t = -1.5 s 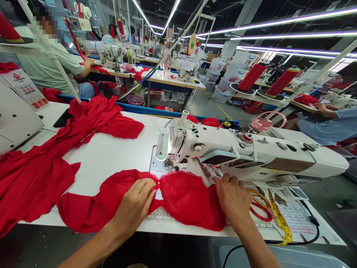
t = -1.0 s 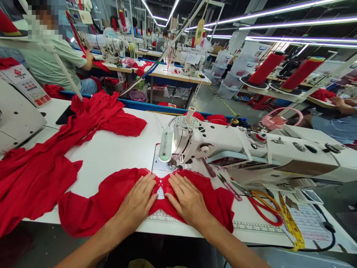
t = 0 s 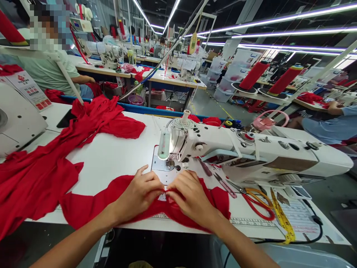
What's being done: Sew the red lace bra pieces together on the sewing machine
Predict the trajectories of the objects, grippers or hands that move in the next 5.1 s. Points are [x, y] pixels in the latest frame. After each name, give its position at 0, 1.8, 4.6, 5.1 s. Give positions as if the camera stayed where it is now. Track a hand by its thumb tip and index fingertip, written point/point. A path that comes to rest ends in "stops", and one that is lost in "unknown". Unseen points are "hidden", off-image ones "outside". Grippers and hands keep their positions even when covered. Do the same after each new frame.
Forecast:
left hand: [159, 187]/[162, 193] outside [97, 130]/[93, 124] [134, 127]/[132, 122]

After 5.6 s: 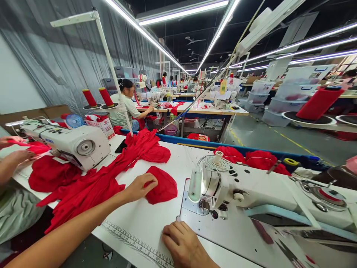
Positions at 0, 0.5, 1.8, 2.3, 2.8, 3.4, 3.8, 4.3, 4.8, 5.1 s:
red fabric cup piece: [161, 185] [153, 214] [153, 214] [153, 214] [155, 248] [162, 247] [164, 245] [164, 245] [147, 249] [152, 239]
red fabric cup piece: [157, 154] [160, 152] [165, 233] [175, 242] [154, 253] [160, 254] [163, 251] [163, 251] [147, 256] [150, 243]
left hand: [155, 183]/[156, 186] [167, 152]/[165, 148] [166, 217]/[169, 218] [174, 246]/[177, 239] [170, 215]/[165, 220] [172, 223]/[169, 234] [172, 222]/[176, 232] [172, 229]/[172, 235] [146, 233]/[146, 242] [146, 213]/[148, 215]
right hand: [170, 241]/[162, 241] [168, 237]/[163, 241] [180, 226]/[179, 237] [196, 241]/[183, 230] [166, 246]/[156, 246] [174, 226]/[176, 234] [175, 223]/[178, 234] [173, 225]/[179, 235] [164, 249]/[166, 255] [175, 230]/[174, 237]

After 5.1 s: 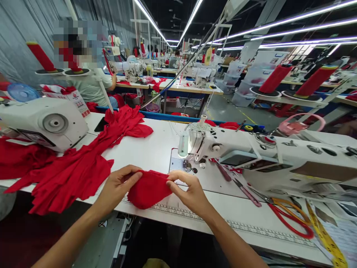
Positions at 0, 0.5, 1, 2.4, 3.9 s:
red fabric cup piece: [150, 189] [155, 186] [158, 185] [162, 184] [167, 186]
red fabric cup piece: [150, 189] [156, 186] [159, 186] [162, 188] [172, 193]
left hand: [141, 173]/[143, 175] [147, 174]/[149, 178] [150, 175]/[151, 179] [159, 178]/[161, 181] [176, 185]/[177, 190]
right hand: [168, 181]/[167, 186] [174, 182]/[176, 188] [170, 182]/[171, 181] [179, 181]/[175, 186] unknown

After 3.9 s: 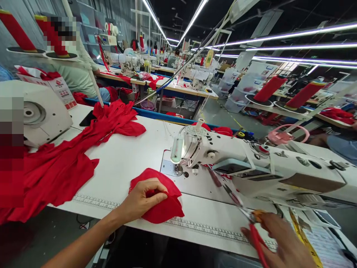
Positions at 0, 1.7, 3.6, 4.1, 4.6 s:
red fabric cup piece: [156, 194] [132, 126] [142, 127] stops
red fabric cup piece: [161, 201] [132, 125] hidden hidden hidden
left hand: [166, 193]/[167, 198] [144, 109]/[145, 110] [103, 127]/[98, 123] [106, 123]/[105, 123] [146, 166]/[146, 164]

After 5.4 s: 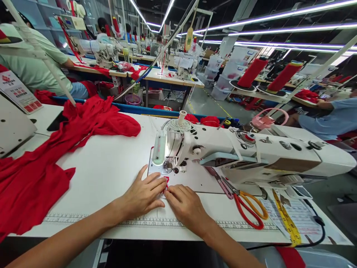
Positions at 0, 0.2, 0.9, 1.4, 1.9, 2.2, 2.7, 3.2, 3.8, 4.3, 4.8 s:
pink thread snips: [224, 186] [224, 186] [224, 186] [224, 186] [224, 186] [224, 186] [224, 186] [224, 186] [224, 186] [223, 181] [211, 187]
left hand: [166, 203]/[169, 185] [167, 203]/[168, 184] [166, 183]/[165, 183] [176, 183]/[168, 189] [175, 180]/[165, 190] stops
right hand: [171, 196]/[164, 193] [174, 189]/[168, 188] [170, 178]/[170, 183] [171, 176]/[174, 184] [174, 172]/[172, 178] [171, 179]/[171, 185] [171, 179]/[170, 185] [171, 179]/[171, 185] [176, 174]/[175, 178] [228, 184]/[226, 184] [219, 192]/[211, 184]

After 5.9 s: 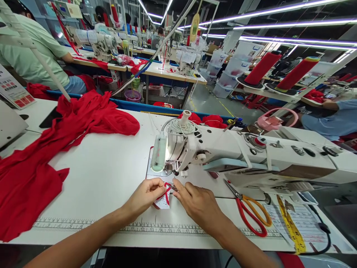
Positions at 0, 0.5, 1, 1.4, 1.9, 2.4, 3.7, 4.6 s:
pink thread snips: [173, 188] [173, 187] [172, 189] [172, 189] [173, 189] [173, 188] [181, 183] [180, 197]
left hand: [171, 185]/[164, 195] [171, 186]/[164, 196] [171, 188]/[162, 197] [170, 188]/[162, 196] [170, 188]/[162, 196] [170, 189]/[162, 196] [173, 188]/[164, 196] [174, 192]/[168, 195]
right hand: [175, 191]/[173, 180] [175, 191]/[173, 182] [177, 190]/[173, 182] [176, 192]/[173, 184] [180, 190]/[174, 184] [181, 190]/[174, 184] [178, 188]/[179, 181] [175, 198]/[183, 206]

